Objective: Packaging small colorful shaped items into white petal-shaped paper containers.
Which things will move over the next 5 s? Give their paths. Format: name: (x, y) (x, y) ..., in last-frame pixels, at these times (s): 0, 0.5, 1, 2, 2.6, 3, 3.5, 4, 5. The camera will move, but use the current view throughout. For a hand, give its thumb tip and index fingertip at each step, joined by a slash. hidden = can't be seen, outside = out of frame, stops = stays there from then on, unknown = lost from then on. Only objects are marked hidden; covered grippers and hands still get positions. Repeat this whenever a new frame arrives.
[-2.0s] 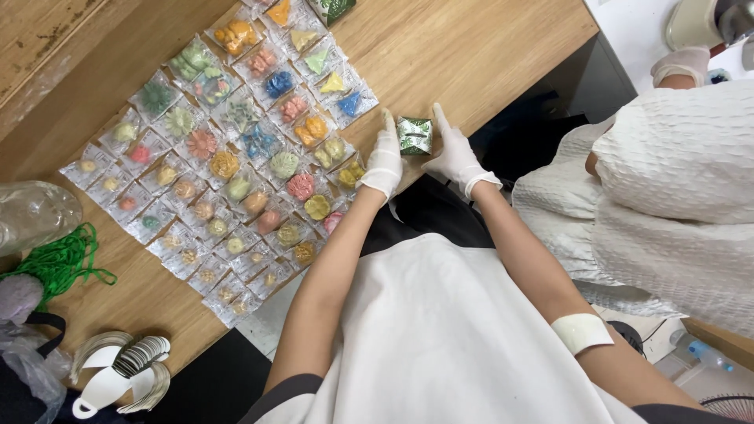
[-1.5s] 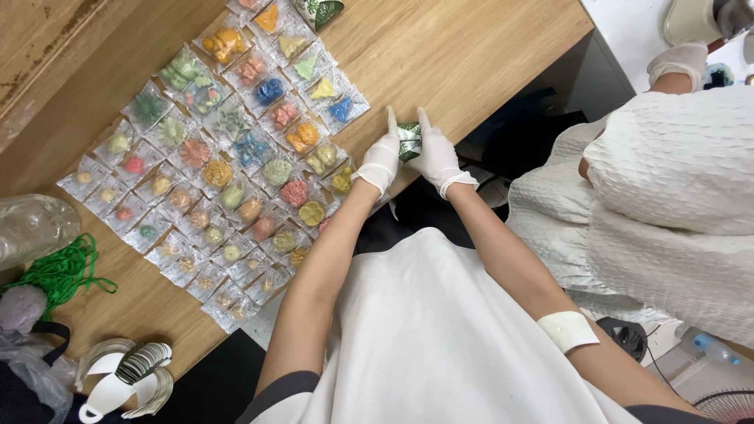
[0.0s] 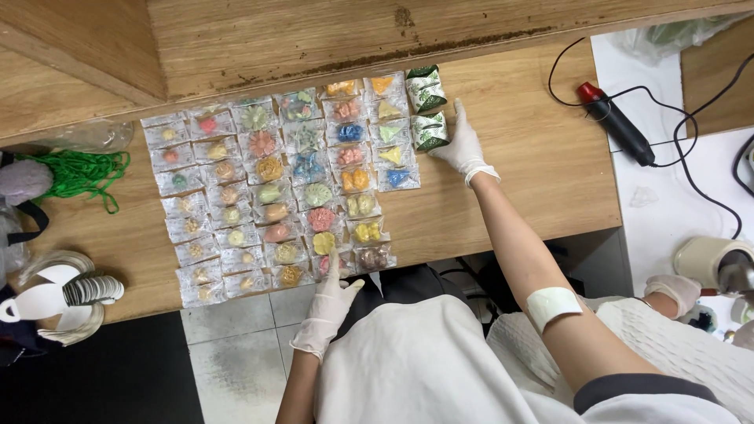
petal-shaped paper container, white inside and green outside: hidden hidden hidden hidden hidden hidden hidden (43, 314) (392, 218)
left hand: (362, 285)/(330, 249) (365, 286)/(334, 249) (362, 286)/(331, 251) (357, 296)/(321, 268) (358, 293)/(321, 265) (325, 267)/(306, 258) (89, 277)/(38, 285) (41, 320)/(38, 314) (324, 286)/(330, 253)
right hand: (428, 154)/(458, 100) (421, 159)/(453, 98) (418, 151)/(447, 91) (401, 101)/(433, 72) (403, 144)/(457, 100) (436, 136)/(482, 103) (385, 164)/(410, 135) (362, 210)/(388, 187) (420, 231)/(426, 221)

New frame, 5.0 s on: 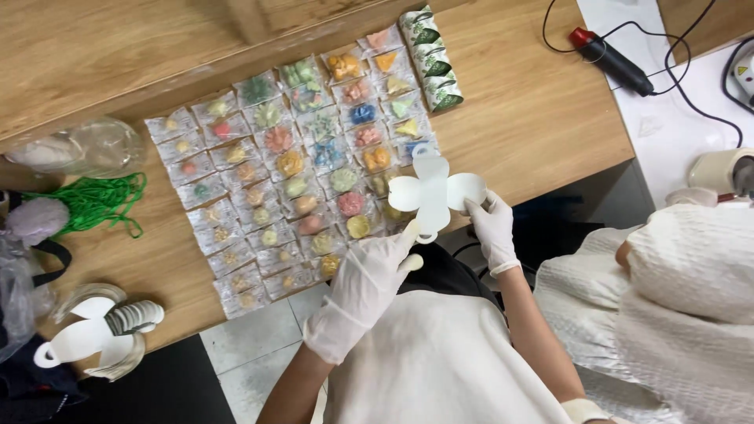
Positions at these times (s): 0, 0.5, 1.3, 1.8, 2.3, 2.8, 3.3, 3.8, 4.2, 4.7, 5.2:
petal-shaped paper container, white inside and green outside: (435, 193) (456, 177) (478, 176) (478, 176) (478, 176) (478, 176) (478, 176) (478, 176) (478, 176) (473, 173) (468, 175)
clear packet with blue triangular item: (416, 150) (416, 150) (416, 150) (416, 150) (415, 157) (412, 159) (473, 147) (472, 169) (478, 169) (471, 170) (469, 174)
right hand: (465, 201)/(468, 191) (482, 176)/(482, 170) (431, 223)/(436, 215) (418, 155)/(429, 135) (411, 151)/(440, 125) (409, 153)/(438, 133) (472, 149)/(477, 130) (465, 179)/(476, 156) (474, 173)/(482, 162) (473, 170)/(485, 172) (464, 182)/(479, 168)

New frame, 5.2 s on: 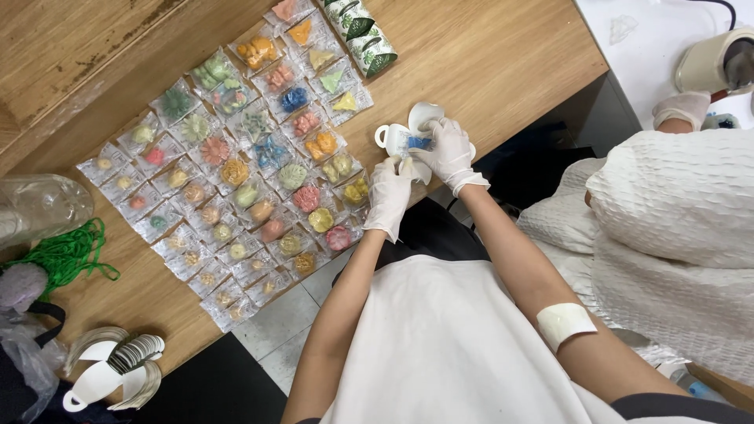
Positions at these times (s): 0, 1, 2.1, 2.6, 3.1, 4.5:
left hand: (413, 164)/(400, 159) (406, 142)/(381, 140) (406, 151)/(401, 114) (406, 155)/(416, 116) (405, 154)/(416, 120) (399, 157)/(401, 156)
right hand: (414, 152)/(426, 133) (432, 152)/(449, 156) (416, 147)/(435, 134) (419, 155)/(423, 131) (407, 152)/(415, 142) (416, 165)/(417, 142)

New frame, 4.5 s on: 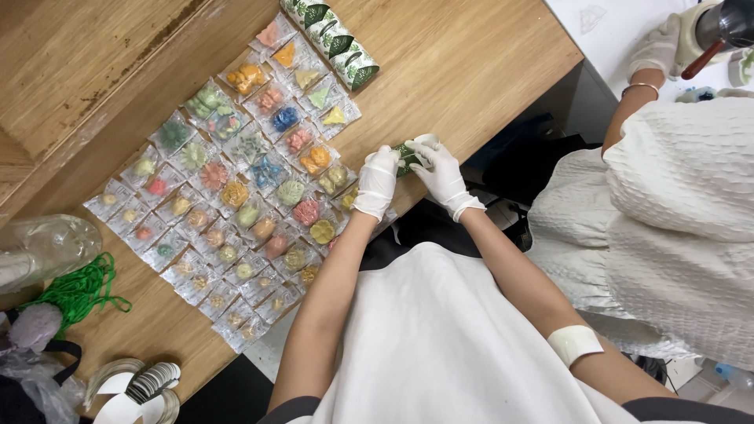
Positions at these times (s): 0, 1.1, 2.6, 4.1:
left hand: (395, 161)/(398, 160) (403, 172)/(396, 139) (399, 160)/(405, 150) (406, 165)/(387, 138)

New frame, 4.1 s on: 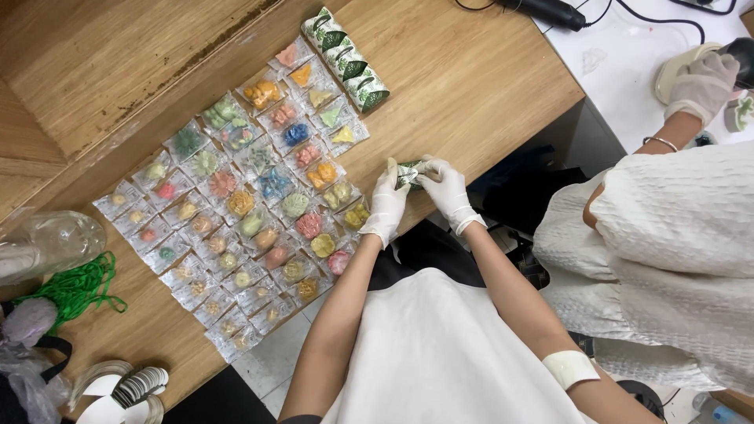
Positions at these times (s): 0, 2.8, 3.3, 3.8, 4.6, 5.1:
petal-shaped paper container, white inside and green outside: (409, 174) (381, 127) (380, 128) (385, 126) (379, 118) (379, 118)
right hand: (417, 179)/(418, 169) (389, 123)/(390, 115) (385, 123)/(386, 115) (391, 120)/(387, 114) (376, 164)/(373, 146) (406, 170)/(408, 147)

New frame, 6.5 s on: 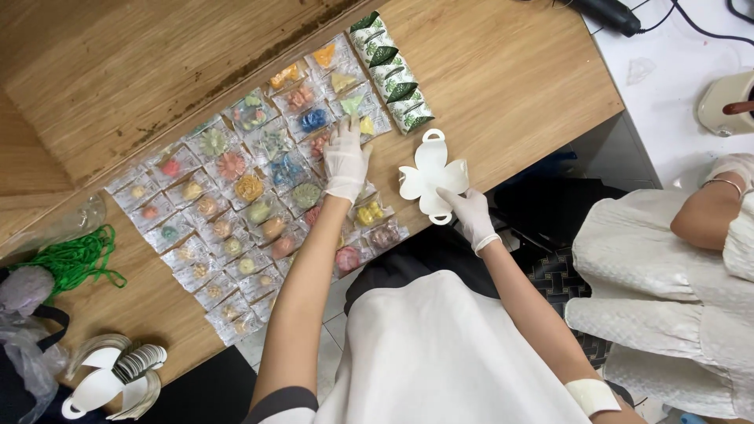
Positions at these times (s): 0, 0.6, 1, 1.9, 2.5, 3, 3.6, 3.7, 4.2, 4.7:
petal-shaped paper container, white inside and green outside: (432, 178) (429, 175) (429, 175) (429, 175) (429, 175) (431, 176) (419, 179) (417, 176) stops
clear packet with yellow triangular item: (368, 125) (369, 136) (371, 136) (431, 177) (431, 175) (431, 175) (417, 175) stops
left hand: (370, 146)/(351, 112) (372, 147)/(354, 127) (370, 148)/(360, 130) (400, 217)/(380, 186) (407, 228)/(387, 202) (430, 240)/(421, 230) (409, 186)/(388, 174) (407, 178)/(382, 166) (407, 169)/(397, 169) (411, 177)/(392, 149)
right hand: (440, 192)/(448, 188) (459, 207)/(500, 186) (468, 204)/(502, 185) (430, 175)/(440, 166) (433, 170)/(444, 165) (441, 158)/(460, 121) (443, 170)/(452, 165) (434, 174)/(449, 169) (423, 174)/(442, 169) (420, 178)/(443, 167)

